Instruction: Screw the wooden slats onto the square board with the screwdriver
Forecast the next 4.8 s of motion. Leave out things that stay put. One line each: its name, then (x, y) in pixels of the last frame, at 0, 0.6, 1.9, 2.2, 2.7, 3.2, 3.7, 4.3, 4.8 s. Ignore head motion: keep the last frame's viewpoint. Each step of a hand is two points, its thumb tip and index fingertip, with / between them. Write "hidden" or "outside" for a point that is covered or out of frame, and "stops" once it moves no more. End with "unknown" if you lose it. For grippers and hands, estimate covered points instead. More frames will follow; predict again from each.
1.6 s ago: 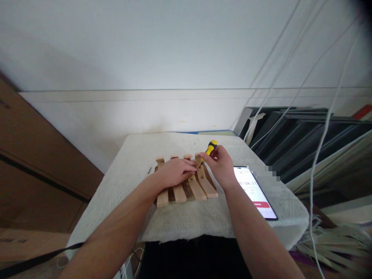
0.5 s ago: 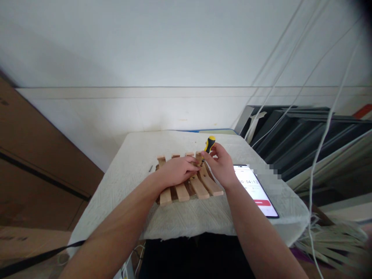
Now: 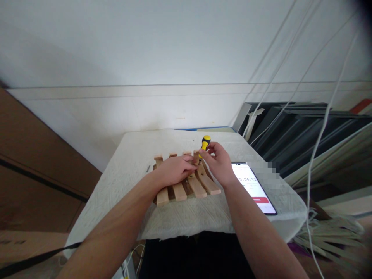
yellow and black screwdriver: (204, 146) (209, 147) (222, 144) (218, 146) (210, 152) (210, 151) (209, 153) (218, 143) (214, 145)
left hand: (194, 171)/(199, 173) (194, 172)/(199, 173) (194, 169)/(199, 170) (176, 157)/(178, 164) (154, 165)/(152, 173) (146, 160)/(145, 165) (146, 166)/(144, 168) (187, 168)/(187, 170) (195, 163)/(193, 165)
right hand: (201, 150)/(203, 148) (201, 150)/(206, 152) (215, 142)/(214, 149) (210, 147)/(211, 154) (202, 156)/(202, 160) (202, 154)/(203, 160) (201, 155)/(203, 162) (213, 142)/(209, 145) (208, 144)/(204, 148)

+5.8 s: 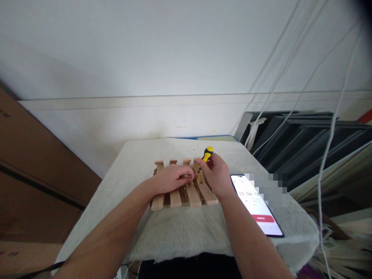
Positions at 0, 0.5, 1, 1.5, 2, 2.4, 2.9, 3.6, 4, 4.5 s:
yellow and black screwdriver: (206, 157) (203, 157) (201, 157) (211, 162) (211, 169) (208, 171) (220, 163) (215, 167) (212, 168) (210, 172)
small dark screw: hidden hidden hidden hidden hidden hidden (200, 179) (200, 170) (198, 169) hidden
left hand: (191, 180)/(193, 181) (191, 180)/(193, 181) (190, 180)/(192, 180) (192, 174)/(194, 174) (194, 169)/(191, 179) (197, 172)/(196, 175) (197, 181)/(200, 182) (197, 173)/(197, 174) (198, 170)/(197, 172) (199, 174)/(199, 176)
right hand: (199, 159)/(204, 164) (198, 161)/(202, 162) (197, 162)/(203, 161) (211, 166)/(207, 165) (203, 171)/(198, 167) (199, 172)/(194, 170) (212, 162)/(209, 162) (208, 168)/(209, 177) (206, 171)/(208, 180) (200, 171)/(198, 170)

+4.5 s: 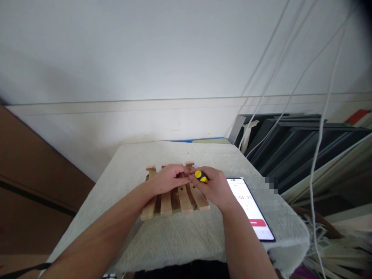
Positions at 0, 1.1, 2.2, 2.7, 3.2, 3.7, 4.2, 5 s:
yellow and black screwdriver: (202, 177) (199, 182) (202, 166) (199, 168) stops
left hand: (191, 180)/(191, 181) (181, 186)/(192, 192) stops
right hand: (192, 177)/(190, 175) (192, 185)/(196, 189) (201, 166)/(199, 164) (196, 171)/(194, 170) (194, 170)/(193, 168) (191, 172)/(196, 168) (193, 172)/(195, 168) (196, 171)/(191, 168)

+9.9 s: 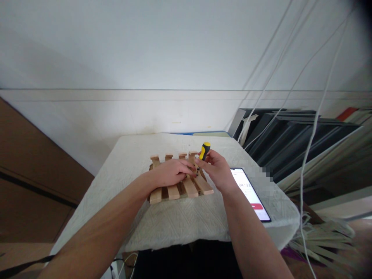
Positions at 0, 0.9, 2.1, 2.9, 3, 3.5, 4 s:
yellow and black screwdriver: (203, 153) (199, 154) (201, 155) (203, 154) (201, 154) (195, 155) (207, 157)
right hand: (196, 160)/(196, 157) (196, 162)/(200, 158) (194, 161)/(198, 159) (198, 159)/(195, 162) (196, 160)/(196, 165) (197, 163)/(196, 160) (195, 162)/(200, 162)

